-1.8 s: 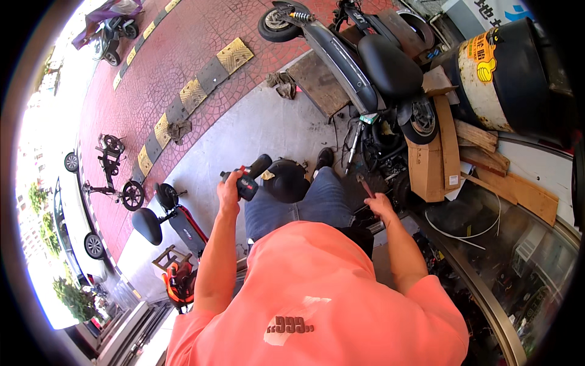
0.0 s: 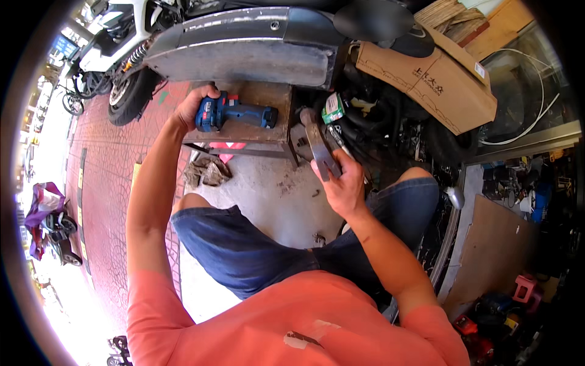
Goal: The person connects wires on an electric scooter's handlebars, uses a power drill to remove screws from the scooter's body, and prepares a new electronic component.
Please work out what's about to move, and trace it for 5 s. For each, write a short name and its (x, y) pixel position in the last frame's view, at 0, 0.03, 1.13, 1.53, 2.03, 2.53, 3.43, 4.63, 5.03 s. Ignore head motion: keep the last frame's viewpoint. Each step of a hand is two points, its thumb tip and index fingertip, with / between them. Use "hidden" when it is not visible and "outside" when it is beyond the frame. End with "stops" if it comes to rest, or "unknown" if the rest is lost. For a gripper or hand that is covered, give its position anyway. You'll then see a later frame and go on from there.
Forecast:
blue cordless impact driver: (233, 113) (231, 111) (221, 112) stops
claw hammer with brown handle: (319, 148) (320, 153) (387, 151) (380, 131) (362, 135) (363, 136) (358, 132) (337, 94) (330, 110)
small metal bolt: hidden hidden hidden (333, 64) (331, 61) (328, 77) (326, 75) hidden (326, 70)
left hand: (216, 87)/(227, 95) (216, 84)/(225, 91) (318, 82)/(325, 81) (334, 69)/(341, 70) (332, 66)/(339, 70) (327, 62)/(335, 73) (327, 60)/(334, 69) (330, 57)/(338, 70) (330, 56)/(337, 68)
right hand: (315, 166)/(326, 168) (315, 169)/(326, 171) (349, 149)/(353, 154) (349, 138)/(350, 143) (335, 147)/(338, 150) (336, 149)/(340, 152) (348, 153)/(354, 153) (344, 117)/(359, 107) (338, 136)/(353, 121)

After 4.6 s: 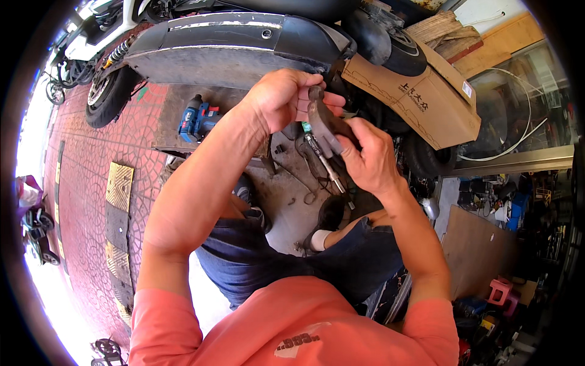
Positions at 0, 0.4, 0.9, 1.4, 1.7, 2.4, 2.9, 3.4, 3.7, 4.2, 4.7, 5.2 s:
blue cordless impact driver: (199, 121) (199, 121) (199, 121) (199, 121) (199, 121) (207, 129) (307, 188) (317, 187) (306, 190) (340, 202) (337, 200) hidden
claw hammer with brown handle: (327, 124) (318, 139) (326, 124) (332, 212) (319, 210) (280, 205) stops
small metal bolt: hidden (315, 89) (315, 88) hidden hidden hidden hidden (317, 90) (320, 89) (325, 94) (324, 94) (317, 191)
left hand: (321, 76)/(327, 90) (320, 74)/(327, 88) (318, 69)/(327, 85) (337, 83)/(325, 105) (338, 79)/(336, 103) (336, 80)/(331, 99) (332, 77)/(325, 89) (318, 75)/(326, 87) (320, 80)/(327, 88) (318, 82)/(331, 87) (321, 78)/(330, 87) (320, 189)/(314, 197)
right hand: (330, 141)/(345, 130) (322, 160)/(338, 144) (333, 139)/(351, 136) (290, 202)/(298, 199) (272, 149)/(278, 141) (229, 144)/(234, 120) (303, 204)/(322, 185) (305, 201)/(315, 194) (311, 204)/(323, 189) (345, 216)/(354, 205) (346, 202)/(357, 198) (322, 189)/(318, 187)

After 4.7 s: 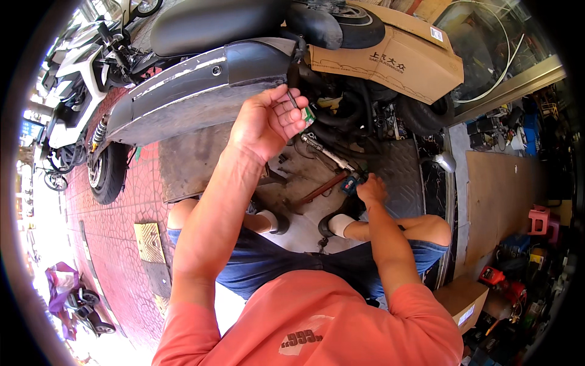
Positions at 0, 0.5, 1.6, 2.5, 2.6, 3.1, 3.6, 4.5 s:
small metal bolt: (292, 99) (322, 189) (330, 194) (327, 180) (328, 178) (323, 177) (320, 171) (334, 240)
left hand: (283, 86)/(295, 90) (324, 186)/(322, 195) (329, 197)/(327, 201) (325, 186)/(325, 192) (327, 184)/(326, 191) (321, 182)/(320, 191) (316, 175)/(320, 186) (331, 247)/(350, 243)
right hand: (361, 184)/(371, 176) (326, 186)/(323, 185) (336, 195)/(337, 193) (332, 173)/(337, 182) (332, 172)/(338, 181) (328, 168)/(332, 178) (323, 162)/(323, 169) (474, 290)/(480, 265)

